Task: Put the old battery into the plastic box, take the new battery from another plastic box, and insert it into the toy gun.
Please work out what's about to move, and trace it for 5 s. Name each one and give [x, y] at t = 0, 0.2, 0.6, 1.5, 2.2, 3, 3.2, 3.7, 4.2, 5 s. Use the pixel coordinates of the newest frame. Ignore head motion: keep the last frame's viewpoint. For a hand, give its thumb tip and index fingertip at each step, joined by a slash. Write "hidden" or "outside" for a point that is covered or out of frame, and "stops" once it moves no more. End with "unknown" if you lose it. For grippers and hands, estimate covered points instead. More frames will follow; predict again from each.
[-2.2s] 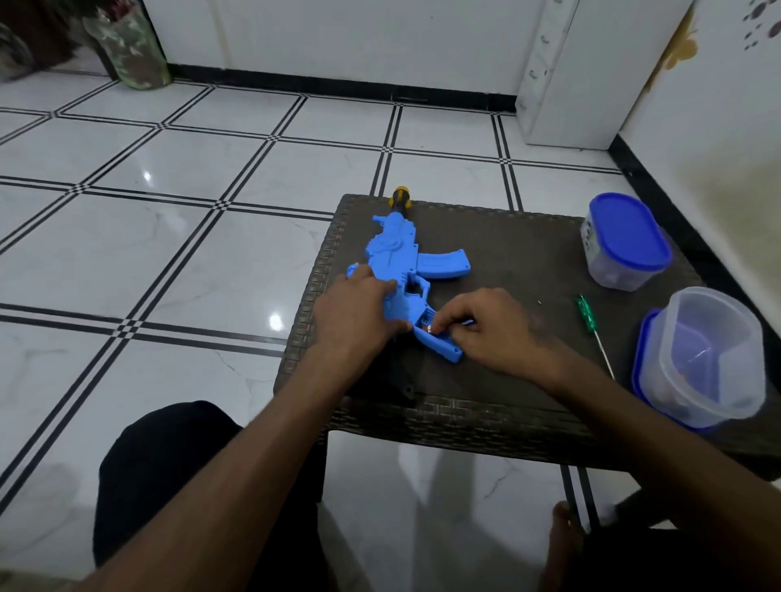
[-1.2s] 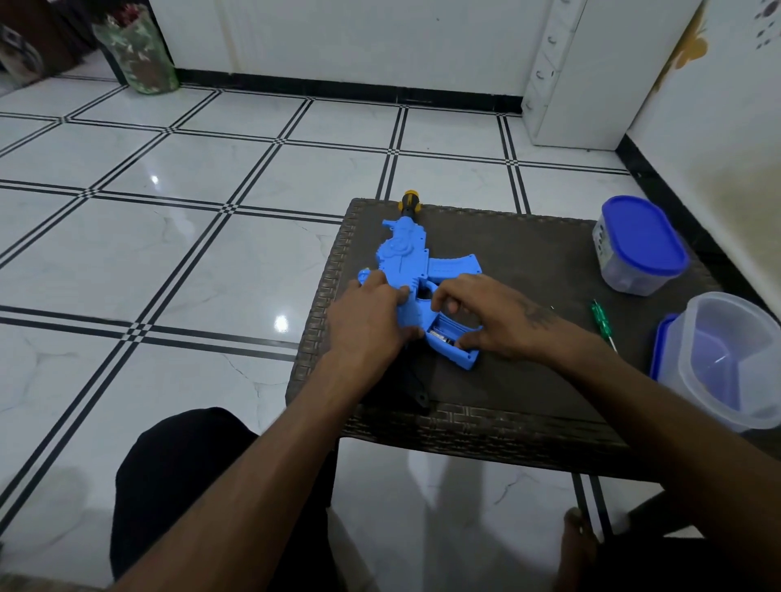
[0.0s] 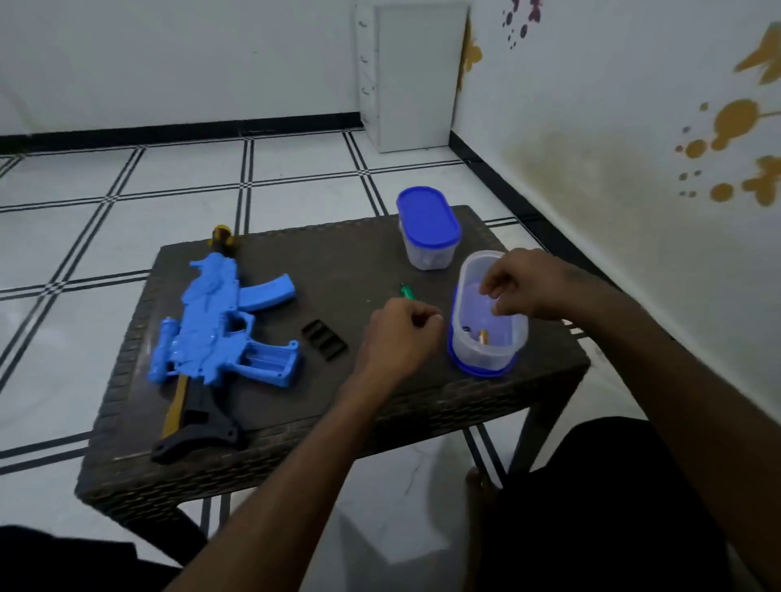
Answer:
AA battery: [467, 330] [472, 330] [471, 331] [337, 313] [248, 356] [253, 364] [254, 365] [258, 366] stops
AA battery: [483, 336] hidden hidden hidden hidden hidden hidden hidden hidden [392, 282]
left hand: [438, 319]/[449, 320] [455, 321]/[466, 326] [453, 320]/[462, 322] [266, 324]/[271, 315] [228, 357]/[211, 320] [229, 358]/[210, 320] [227, 358]/[212, 323] [301, 327]/[308, 314] [453, 332]/[465, 313] [269, 325]/[275, 310]
right hand: [493, 312]/[481, 291] [473, 340]/[471, 319] [474, 337]/[467, 330] [347, 322]/[347, 300] [259, 367]/[249, 354] [284, 361]/[252, 366] [281, 357]/[242, 358] [430, 283]/[415, 287] [467, 332]/[482, 322] [404, 270]/[391, 261]

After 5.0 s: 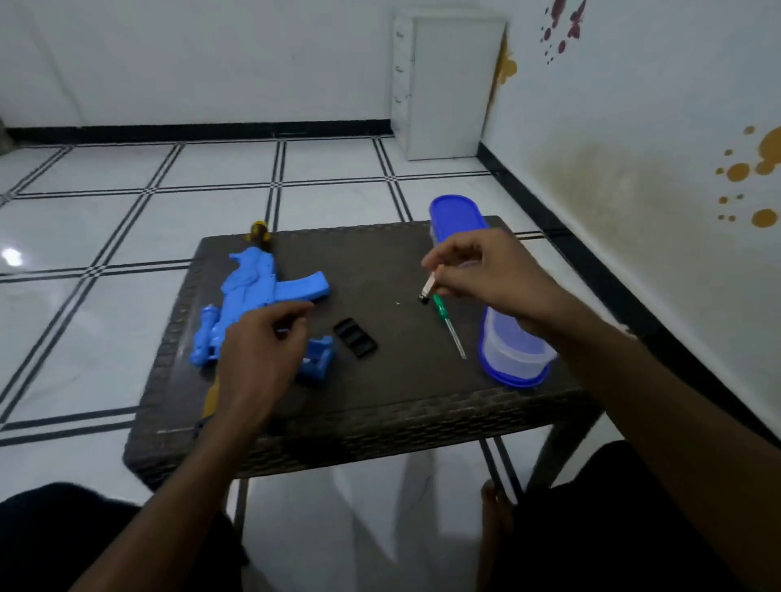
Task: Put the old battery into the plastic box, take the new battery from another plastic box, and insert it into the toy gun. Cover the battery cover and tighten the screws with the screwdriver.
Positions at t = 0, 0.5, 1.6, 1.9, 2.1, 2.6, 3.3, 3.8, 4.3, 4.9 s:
black battery cover: [355, 337] [355, 337] [355, 337] [349, 334] [354, 335] [342, 327] [324, 359] stops
AA battery: [428, 286] [298, 347] [283, 356] stops
left hand: [305, 318]/[311, 305] [247, 348]/[241, 321] [245, 343]/[242, 321] [264, 360]/[247, 327] [261, 359]/[250, 330] [265, 369]/[262, 339] [265, 368]/[259, 338] [273, 355]/[256, 320] [269, 357]/[266, 326] [268, 356]/[266, 325]
right hand: [440, 275]/[427, 265] [314, 350]/[310, 343] [345, 321]/[336, 313] [351, 347]/[355, 320] [357, 345]/[356, 320] [357, 325]/[333, 309] [342, 379]/[327, 356] [345, 379]/[321, 355] [364, 366]/[332, 354] [348, 384]/[335, 356]

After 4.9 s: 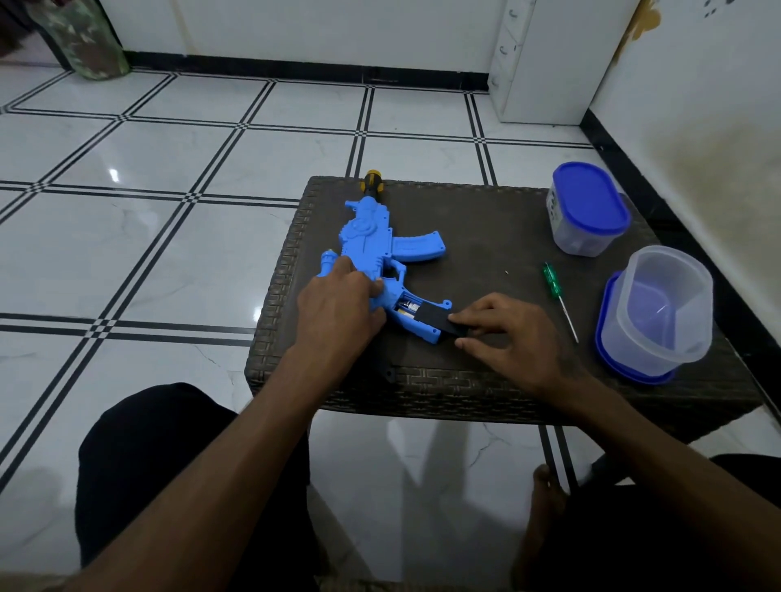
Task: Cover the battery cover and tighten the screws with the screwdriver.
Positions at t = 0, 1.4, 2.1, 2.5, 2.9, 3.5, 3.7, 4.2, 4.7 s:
black battery cover: [438, 319] [417, 310] stops
tiny screw: [508, 272] [508, 272] [508, 272] [507, 271] [506, 271] [507, 278] [505, 277] [501, 277] [455, 307]
left hand: [381, 302]/[380, 272] [380, 303]/[377, 275] [417, 321]/[380, 288] [416, 317]/[379, 291] [419, 317]/[380, 298] [420, 315]/[381, 293] stops
right hand: [458, 344]/[448, 314] [450, 329]/[428, 310] [447, 326]/[433, 301] [508, 259]/[505, 255] [509, 267]/[508, 267] [511, 275]/[505, 272] [510, 274]/[507, 273] [501, 273]/[503, 274] [462, 311]/[458, 302]

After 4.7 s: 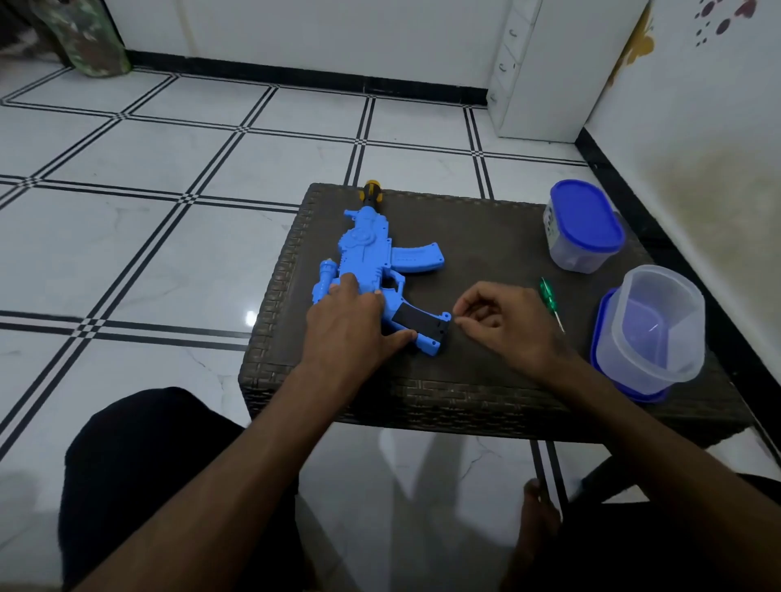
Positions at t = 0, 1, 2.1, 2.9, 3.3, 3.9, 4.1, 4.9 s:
green-handled screwdriver: [553, 308] [553, 308] [553, 308] [525, 287] [496, 285] [476, 289] [470, 292] [458, 291]
tiny screw: [454, 320] [434, 332] [438, 332] hidden hidden hidden hidden hidden
right hand: [459, 324]/[456, 314] [448, 333]/[445, 321] [455, 337]/[444, 317] [522, 291]/[526, 276] [517, 261]/[522, 230] [490, 268]/[496, 232] [477, 265]/[488, 219] [471, 254]/[450, 228]

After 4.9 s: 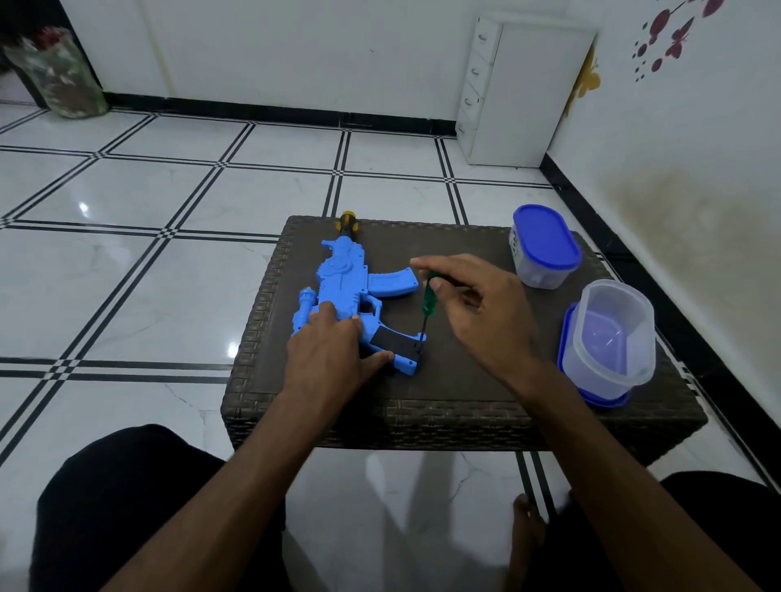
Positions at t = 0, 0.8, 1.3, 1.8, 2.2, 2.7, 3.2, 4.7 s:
right hand: [437, 278]/[417, 255] [428, 276]/[406, 268] [419, 270]/[426, 288] [422, 285]/[397, 264] [421, 285]/[405, 270] [415, 286]/[406, 265] [420, 284]/[403, 269] [432, 289]/[405, 255]

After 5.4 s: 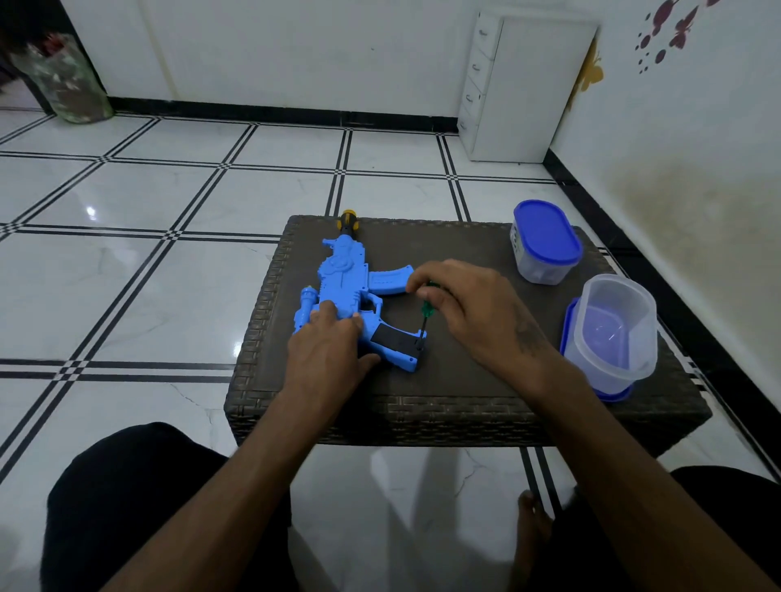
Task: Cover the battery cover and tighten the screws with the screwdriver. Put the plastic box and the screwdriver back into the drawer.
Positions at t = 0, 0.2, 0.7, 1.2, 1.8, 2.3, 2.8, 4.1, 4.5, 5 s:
blue toy gun: [343, 287] [343, 288] [344, 288] [344, 288] [388, 286] [391, 279] [389, 283] [393, 291] stops
green-handled screwdriver: [426, 314] [426, 313] [425, 316] [440, 307] [494, 330] [502, 321] [502, 315] [519, 348] stops
open clear plastic box: [613, 333] [613, 333] [613, 333] [613, 333] [613, 333] [613, 333] [613, 333] [624, 334] [567, 310] [561, 326]
loose blue oval lid: [597, 349] [597, 349] [597, 349] [597, 349] [597, 349] [597, 349] [597, 349] [597, 349] [600, 351] [620, 345]
left hand: [380, 350]/[359, 308] [369, 347]/[358, 307] [356, 344]/[357, 311] [352, 344]/[356, 313] [369, 330]/[389, 304] [359, 314]/[387, 289] [347, 324]/[381, 300] [603, 324]/[587, 352] [537, 305]/[535, 321] [532, 322]/[530, 337]
right hand: [423, 287]/[411, 284] [434, 287]/[406, 270] [424, 291]/[410, 276] [430, 284]/[446, 277] [495, 343]/[495, 329] [497, 336]/[499, 311] [493, 337]/[498, 310] [693, 323]/[680, 307] [607, 341]/[630, 334] [623, 364]/[660, 346]

